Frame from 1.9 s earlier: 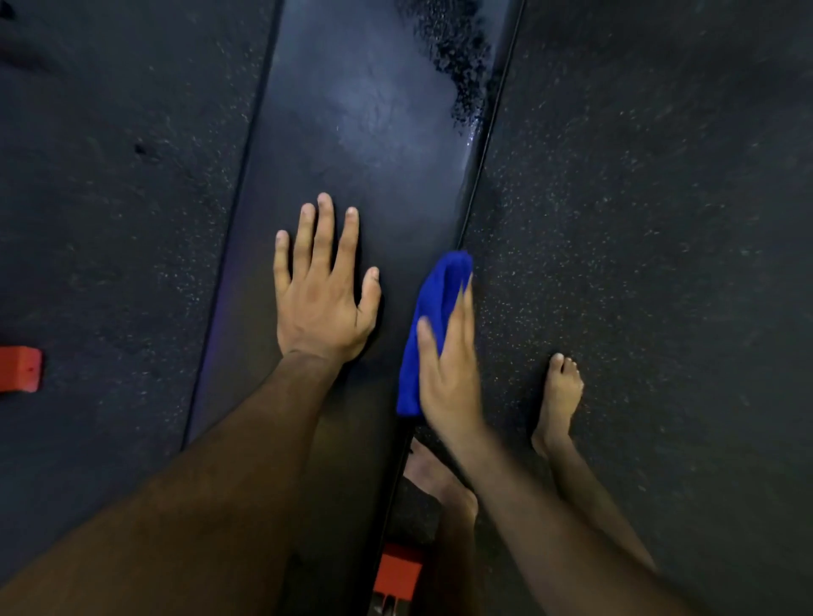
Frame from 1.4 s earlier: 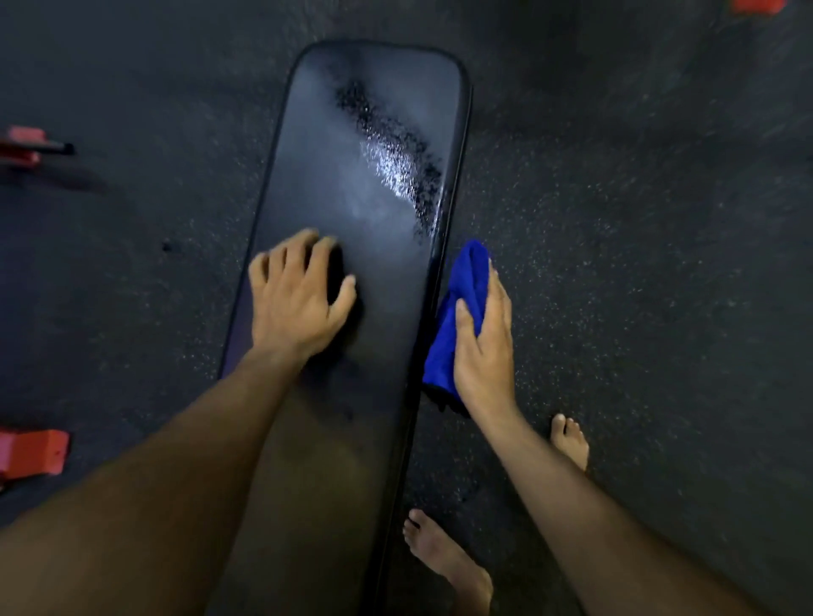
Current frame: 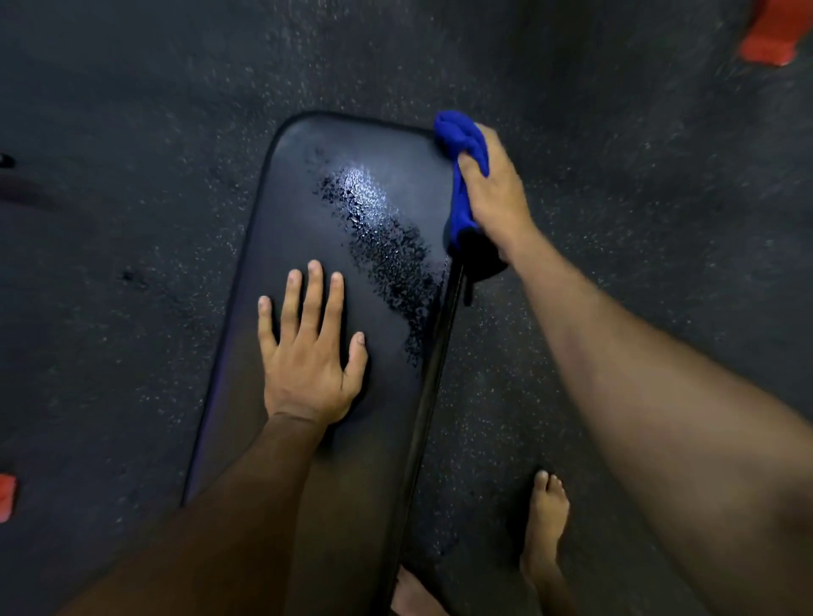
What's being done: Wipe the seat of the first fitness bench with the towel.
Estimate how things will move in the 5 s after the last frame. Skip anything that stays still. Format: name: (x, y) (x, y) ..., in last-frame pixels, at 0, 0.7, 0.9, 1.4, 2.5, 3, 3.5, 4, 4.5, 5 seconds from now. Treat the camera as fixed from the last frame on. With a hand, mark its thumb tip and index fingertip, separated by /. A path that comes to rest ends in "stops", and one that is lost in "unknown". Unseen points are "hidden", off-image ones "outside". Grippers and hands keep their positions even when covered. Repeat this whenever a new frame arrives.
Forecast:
blue towel: (465, 188) (439, 276) (425, 266) (427, 276) (392, 254) (328, 149) (293, 148) (284, 204) (298, 296) (270, 300)
left hand: (353, 332)/(326, 274) (353, 333)/(326, 274) (351, 332)/(324, 275) (352, 335)/(326, 276) (311, 399)/(286, 342) (305, 400)/(282, 342) (305, 400)/(283, 342) (305, 401)/(281, 343) (303, 396)/(284, 343) (256, 535)/(237, 475)
right hand: (460, 159)/(457, 132) (441, 315)/(412, 257) (404, 310)/(383, 259) (408, 340)/(392, 281) (377, 294)/(353, 245) (312, 189)/(299, 141) (256, 186)/(249, 154) (234, 246)/(229, 213) (273, 340)/(280, 269) (242, 352)/(221, 300)

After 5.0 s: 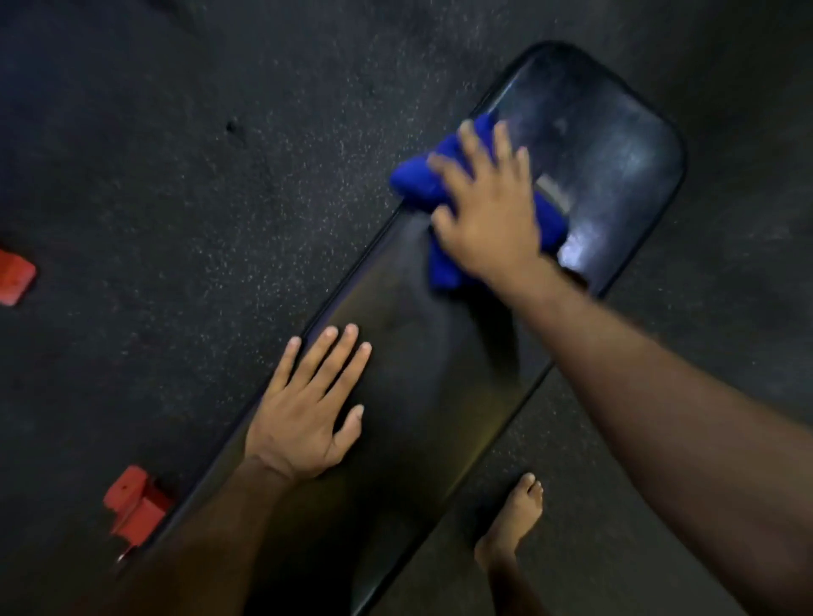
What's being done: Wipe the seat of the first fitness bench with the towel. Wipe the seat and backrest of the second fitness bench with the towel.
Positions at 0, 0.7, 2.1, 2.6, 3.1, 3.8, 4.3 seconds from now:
blue towel: (476, 198) (423, 296) (546, 271) (526, 318) outside hidden hidden
left hand: (357, 403)/(359, 344) (352, 404)/(356, 342) (346, 403)/(353, 343) (344, 403)/(353, 346) (384, 582)/(369, 487) unknown
right hand: (426, 233)/(423, 178) (395, 326)/(380, 261) (522, 260)/(533, 214) (509, 319)/(509, 274) outside unknown

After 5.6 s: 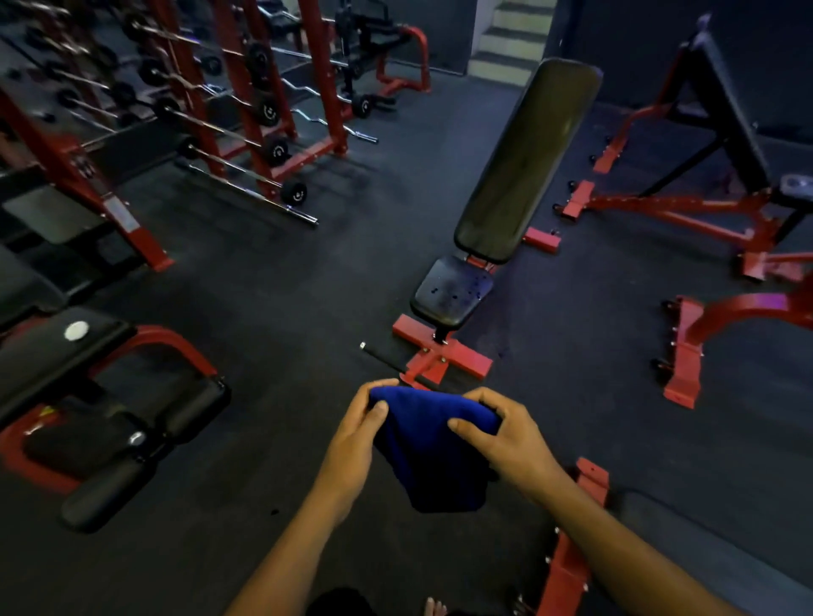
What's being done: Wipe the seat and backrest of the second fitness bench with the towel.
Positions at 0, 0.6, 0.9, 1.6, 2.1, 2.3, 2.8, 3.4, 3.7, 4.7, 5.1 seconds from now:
blue towel: (434, 442) (414, 276) (488, 235) (588, 151) (605, 85) (616, 65) (599, 55) (576, 58) (578, 60) (596, 80) (581, 118)
left hand: (393, 400)/(400, 386) (416, 229)/(420, 224) (486, 193)/(485, 204) (526, 126)/(516, 117) (551, 84)/(550, 63) (555, 86)/(555, 70) (548, 110)/(551, 90) stops
right hand: (448, 419)/(451, 410) (421, 267)/(437, 260) (495, 232)/(503, 229) (597, 132)/(605, 128) (610, 71)/(620, 66) (624, 50)/(633, 48) (592, 52)/(594, 52) (579, 64)/(572, 55) (577, 65)/(567, 56) (595, 79)/(602, 68) (568, 130)/(583, 107)

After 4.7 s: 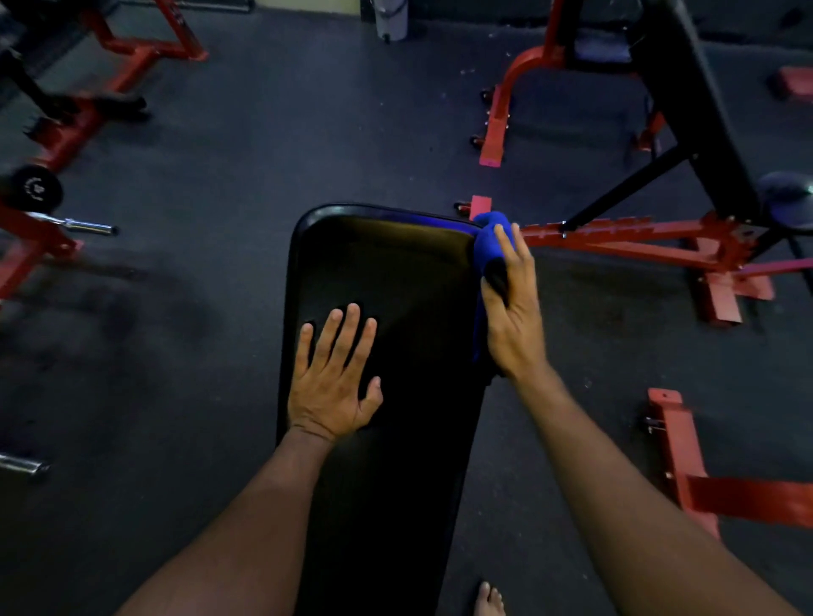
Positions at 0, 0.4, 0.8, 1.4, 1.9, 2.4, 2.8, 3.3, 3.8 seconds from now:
blue towel: (492, 282) (478, 404) (493, 297) (481, 376) (483, 227) (313, 239) (286, 314) (287, 280) (278, 305)
left hand: (374, 372)/(365, 315) (375, 371)/(365, 315) (374, 371)/(364, 316) (374, 370)/(364, 316) (370, 373)/(360, 316) (364, 451)/(340, 403) (359, 453)/(340, 407) stops
right hand: (488, 283)/(499, 236) (452, 435)/(478, 385) (486, 303)/(508, 250) (469, 389)/(496, 335) (483, 236)/(498, 155) (273, 253)/(269, 233) (260, 357)/(266, 332) (259, 318)/(257, 297) (267, 359)/(255, 347)

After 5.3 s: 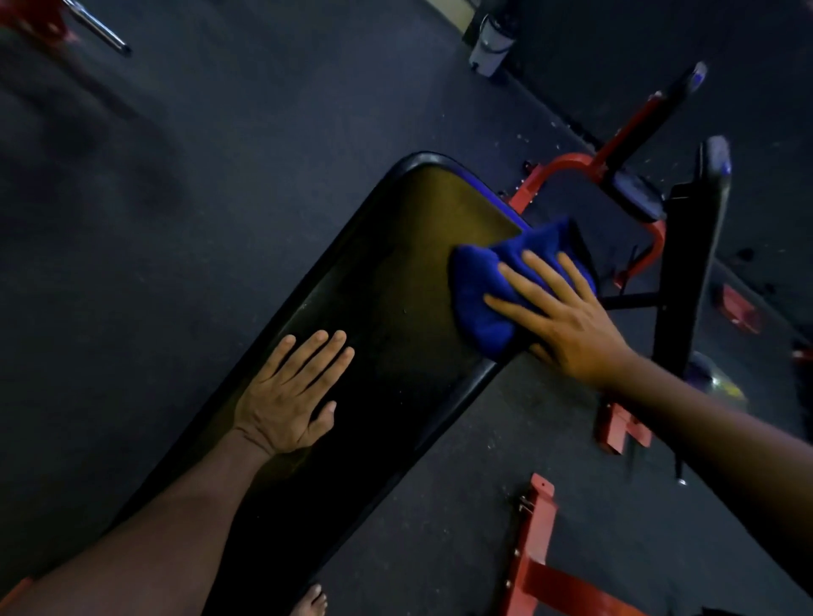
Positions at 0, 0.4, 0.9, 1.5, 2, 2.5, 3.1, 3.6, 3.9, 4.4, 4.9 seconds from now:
blue towel: (518, 287) (441, 191) (415, 190) (419, 196) (456, 310) (461, 332) (465, 332) (374, 437) (460, 352) (382, 440) (402, 295)
left hand: (333, 395)/(343, 342) (336, 392)/(344, 338) (346, 390)/(348, 336) (334, 399)/(347, 344) (324, 419)/(337, 360) (305, 413)/(325, 364) (305, 415)/(326, 365) (303, 413)/(324, 367) (302, 414)/(324, 367) (289, 430)/(312, 383) (255, 450)/(280, 405)
right hand: (521, 333)/(492, 284) (416, 235)/(394, 185) (387, 232)/(381, 184) (396, 233)/(382, 183) (463, 348)/(485, 287) (420, 346)/(459, 298) (436, 346)/(472, 307) (345, 453)/(368, 407) (440, 380)/(463, 326) (362, 463)/(371, 410) (422, 295)/(436, 214)

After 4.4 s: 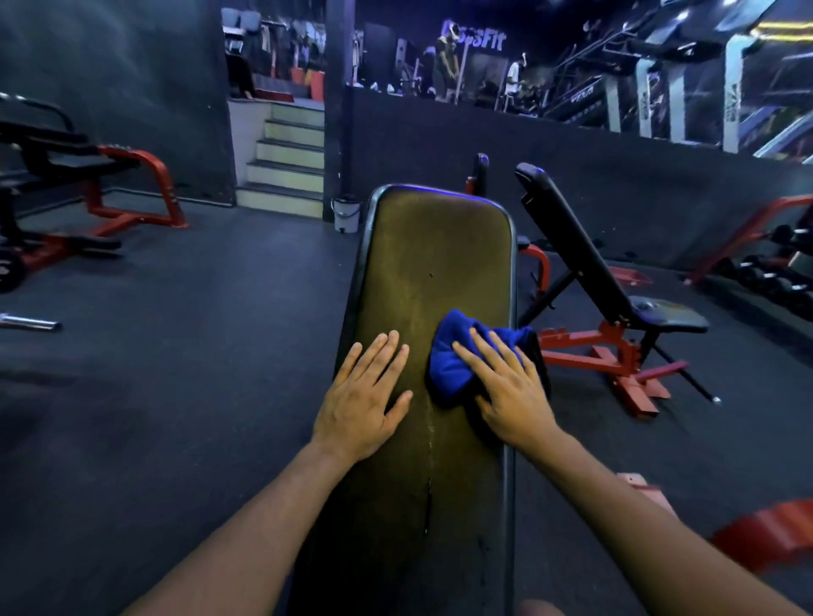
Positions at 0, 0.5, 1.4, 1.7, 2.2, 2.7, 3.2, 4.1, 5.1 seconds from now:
blue towel: (480, 358) (428, 241) (408, 305) (408, 242) (379, 343) (394, 280) (451, 359) (504, 374) (505, 469)
left hand: (407, 399)/(402, 353) (389, 439)/(387, 387) (384, 444)/(387, 393) (381, 443)/(384, 395) (388, 459)/(395, 416) (380, 457)/(393, 414) (389, 451)/(401, 414) (442, 392)/(440, 346) (440, 390)/(439, 346)
right hand: (479, 390)/(457, 343) (441, 227)/(422, 173) (415, 284)/(383, 250) (383, 261)/(363, 231) (354, 363)/(335, 340) (372, 307)/(353, 279) (458, 350)/(448, 321) (502, 377)/(516, 332) (499, 473)/(513, 426)

